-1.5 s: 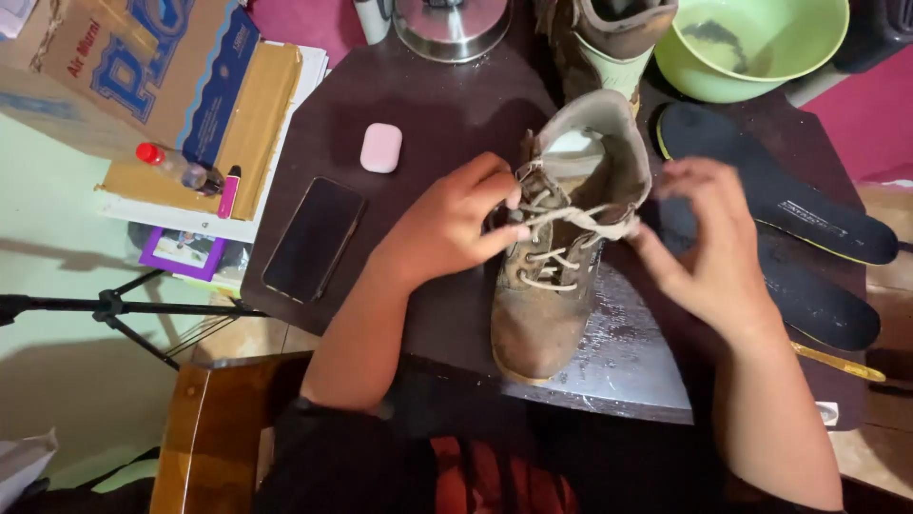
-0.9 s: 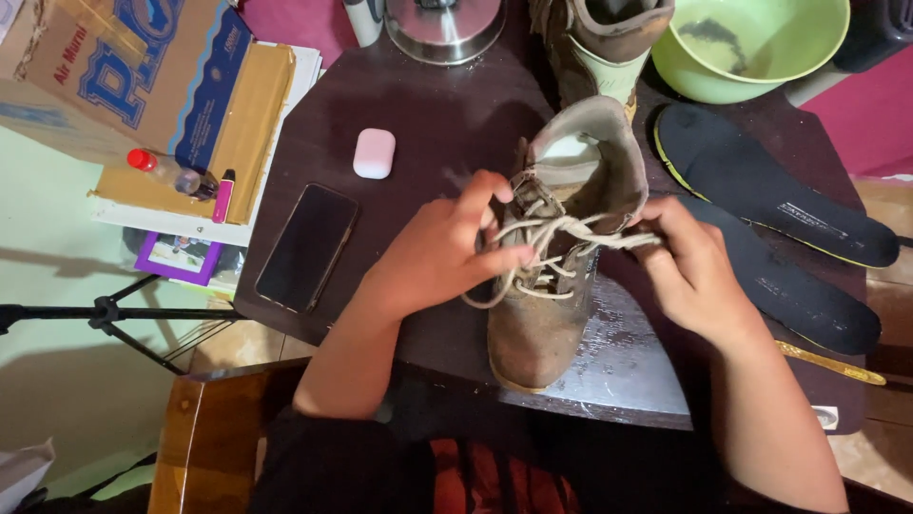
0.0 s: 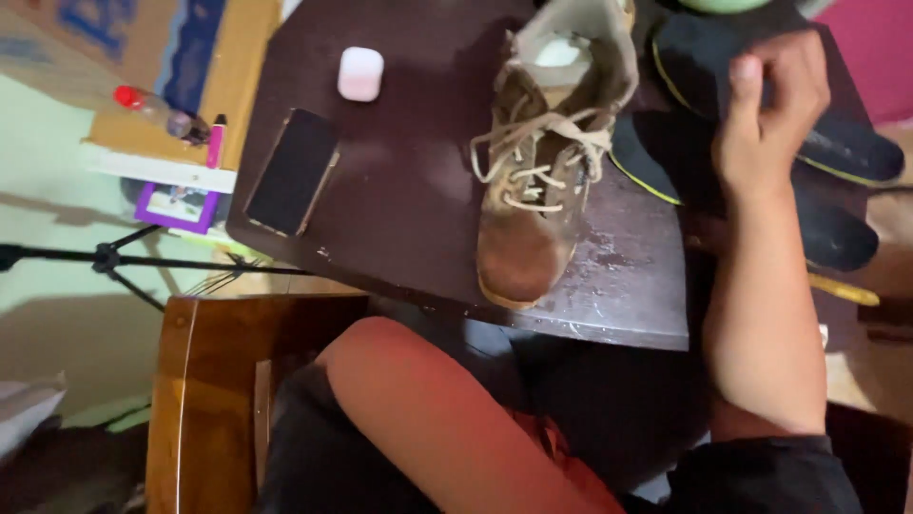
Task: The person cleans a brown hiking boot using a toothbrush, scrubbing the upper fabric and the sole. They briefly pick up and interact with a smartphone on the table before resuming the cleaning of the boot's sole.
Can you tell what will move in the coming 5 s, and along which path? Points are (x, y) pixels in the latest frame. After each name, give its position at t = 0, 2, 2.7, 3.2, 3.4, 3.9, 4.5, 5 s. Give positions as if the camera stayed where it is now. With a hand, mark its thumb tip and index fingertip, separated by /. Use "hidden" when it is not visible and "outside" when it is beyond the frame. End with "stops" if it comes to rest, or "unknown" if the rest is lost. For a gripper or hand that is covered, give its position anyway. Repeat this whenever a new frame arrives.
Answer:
brown hiking boot: (548, 160) (558, 148) (554, 170) (499, 157) (503, 161) (498, 220) (501, 211) (513, 223)
yellow toothbrush: (839, 288) hidden (640, 300) (626, 297) (641, 292) (734, 299) (687, 253) (620, 249)
left hand: (492, 335)/(510, 324) (530, 299)/(496, 215) (509, 304)/(451, 213) (455, 287)/(434, 225) (469, 284)/(451, 231) (385, 309)/(386, 233) (392, 295)/(405, 240) (396, 280)/(405, 237)

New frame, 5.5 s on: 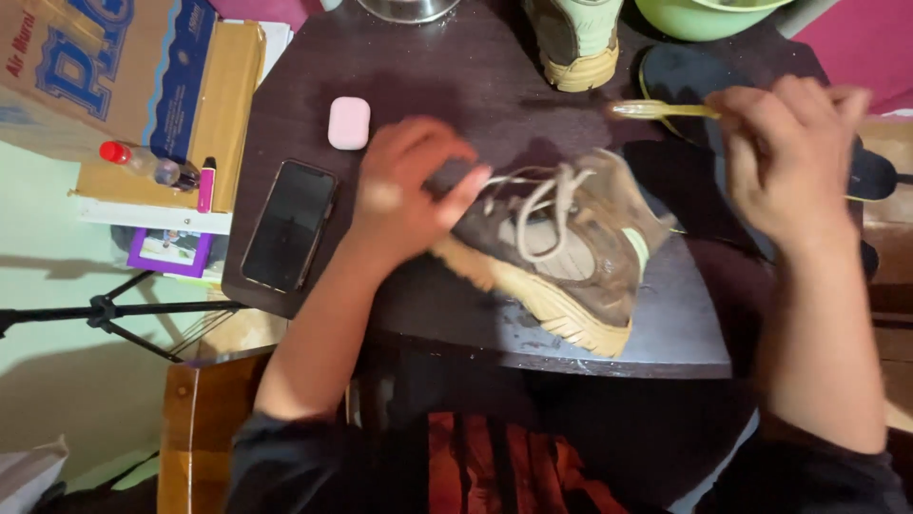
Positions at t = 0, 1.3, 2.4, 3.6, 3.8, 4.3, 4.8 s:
brown hiking boot: (556, 246) (537, 270) (533, 264) stops
yellow toothbrush: (682, 110) (706, 295) (674, 300) (687, 280) (703, 273) (650, 327) (666, 284)
left hand: (483, 170)/(471, 164) (493, 240)/(491, 228) (515, 233)/(540, 165) (520, 225)/(537, 170) (522, 227)/(538, 169) (522, 228)/(536, 169) (453, 216)/(372, 139)
right hand: (727, 115)/(716, 119) (708, 330)/(712, 308) (693, 338)/(682, 339) (705, 322)/(701, 306) (715, 324)/(710, 317) (673, 350)/(669, 332) (683, 330)/(678, 308)

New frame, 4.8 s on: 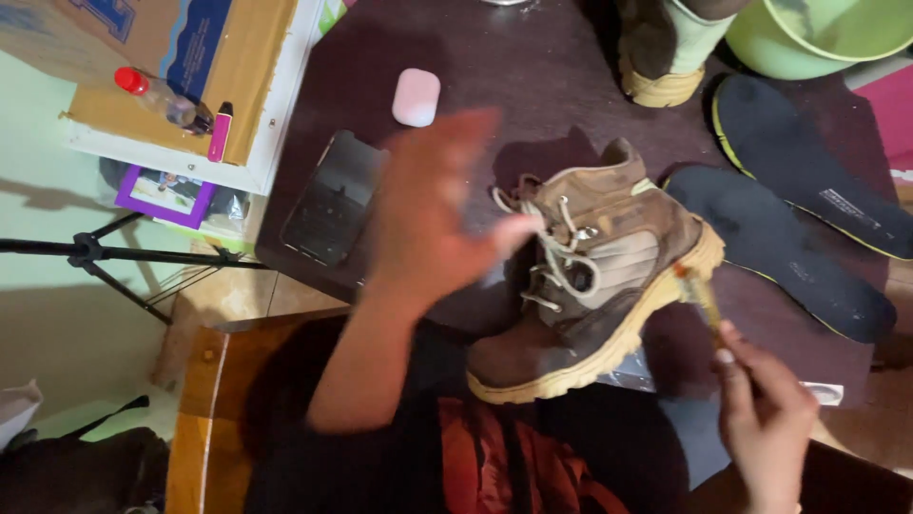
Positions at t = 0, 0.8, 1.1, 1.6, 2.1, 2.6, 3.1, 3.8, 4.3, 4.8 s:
yellow toothbrush: (710, 311) (667, 345) (704, 317) (696, 329) (698, 329) (700, 335) (691, 331) (722, 300) (678, 337) (651, 343)
black smartphone: (334, 198) (350, 187) (346, 187) (348, 181) (344, 191) (352, 182) (354, 177) stops
left hand: (540, 219)/(483, 126) (356, 243)/(302, 187) (357, 244)/(298, 180) (391, 188)/(334, 154) (378, 224)/(302, 163) (357, 239)/(305, 184) (358, 230)/(307, 179) stops
right hand: (720, 357)/(720, 336) (701, 374)/(692, 359) (721, 359)/(721, 337) (712, 368)/(712, 342) (715, 366)/(714, 344) (715, 371)/(714, 347) (712, 367)/(714, 340) (725, 360)/(712, 351) (697, 371)/(696, 346) (701, 365)/(685, 378)

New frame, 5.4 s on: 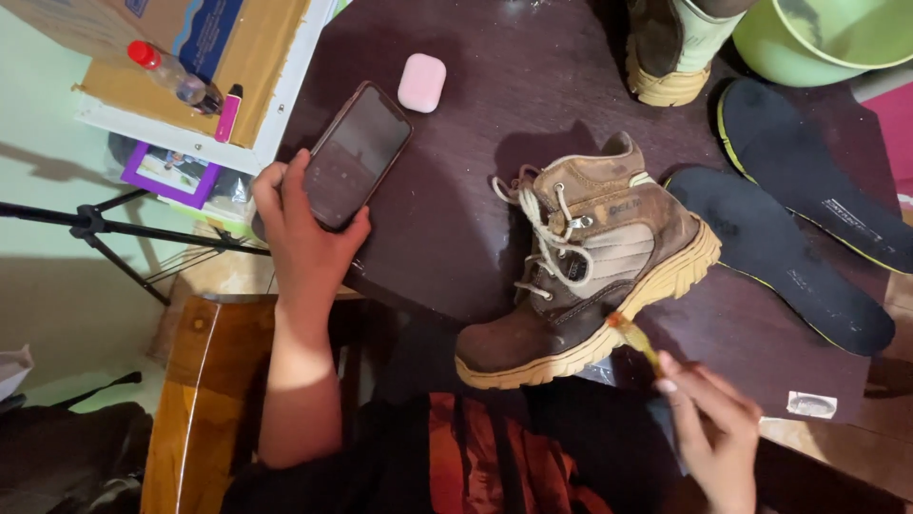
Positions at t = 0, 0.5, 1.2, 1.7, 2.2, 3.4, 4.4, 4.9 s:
yellow toothbrush: (645, 348) (701, 322) (657, 342) (675, 328) (659, 335) (689, 329) (702, 318) (651, 353)
left hand: (361, 209)/(303, 155) (358, 209)/(324, 150) (365, 206)/(299, 131) (360, 211)/(302, 165) (357, 204)/(327, 176) (355, 202)/(338, 177) (358, 202)/(335, 183) (357, 206)/(327, 179)
right hand: (682, 377)/(670, 374) (709, 362)/(711, 341) (686, 376)/(680, 358) (701, 373)/(694, 346) (668, 380)/(661, 372) (698, 377)/(688, 367) (707, 372)/(705, 350) (675, 388)/(667, 371)

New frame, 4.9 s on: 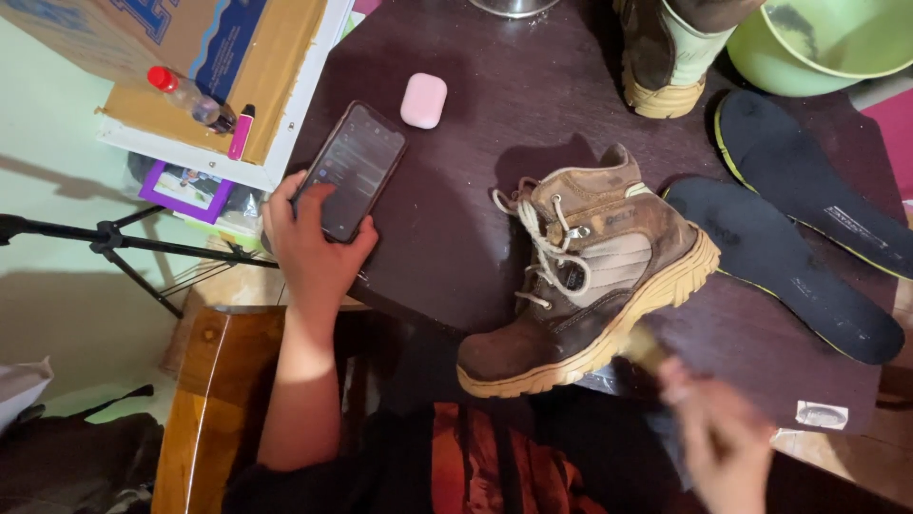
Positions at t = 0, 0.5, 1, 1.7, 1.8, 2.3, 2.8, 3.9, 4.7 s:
brown hiking boot: (591, 271) (591, 271) (591, 271) (580, 205) (574, 206) (572, 202) (570, 210) (576, 208) (586, 200)
yellow toothbrush: (653, 357) (628, 357) (685, 340) (786, 164) (760, 140) (721, 174) (651, 224) (723, 183) (693, 208)
left hand: (361, 216)/(332, 191) (358, 217)/(316, 179) (375, 213)/(327, 161) (580, 110)/(560, 103) (567, 113)/(554, 99) (544, 110)/(544, 110) (544, 108)/(540, 111) (547, 109)/(544, 113) (561, 103)/(557, 108)
right hand: (677, 392)/(669, 375) (684, 389)/(668, 390) (713, 379)/(704, 364) (826, 195)/(812, 178) (807, 162)/(793, 153) (709, 178)/(735, 189) (667, 218)/(711, 223) (692, 198)/(742, 207) (674, 227)/(720, 223)

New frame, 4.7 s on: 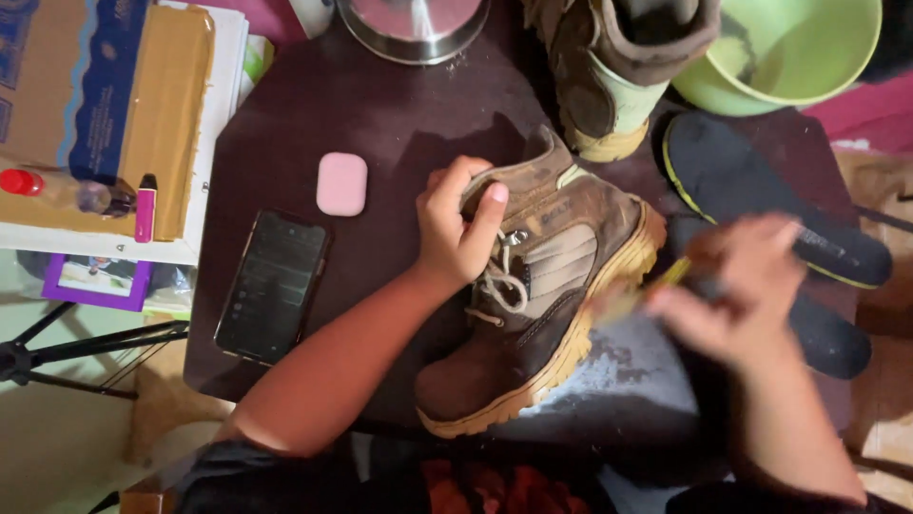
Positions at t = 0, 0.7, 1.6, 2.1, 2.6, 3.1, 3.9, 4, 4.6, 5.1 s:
brown hiking boot: (542, 286) (548, 283) (553, 286) stops
yellow toothbrush: (656, 283) (635, 319) (629, 342) (658, 299) (630, 352) (577, 418) (583, 407) (558, 413) (593, 383) (662, 278)
left hand: (497, 190)/(493, 187) (513, 195)/(496, 188) (523, 196)/(495, 193) (528, 196)/(504, 183) (526, 197)/(507, 184) (525, 201)/(507, 186) (522, 205)/(503, 191) (521, 205)/(502, 194) (523, 205)/(504, 191) (530, 199)/(505, 183)
right hand: (640, 309)/(686, 296) (625, 339)/(673, 309) (622, 356)/(671, 327) (644, 324)/(683, 297) (627, 388)/(683, 349) (553, 434)/(613, 414) (560, 427)/(622, 405) (551, 426)/(606, 399) (602, 381)/(630, 340) (661, 290)/(693, 266)

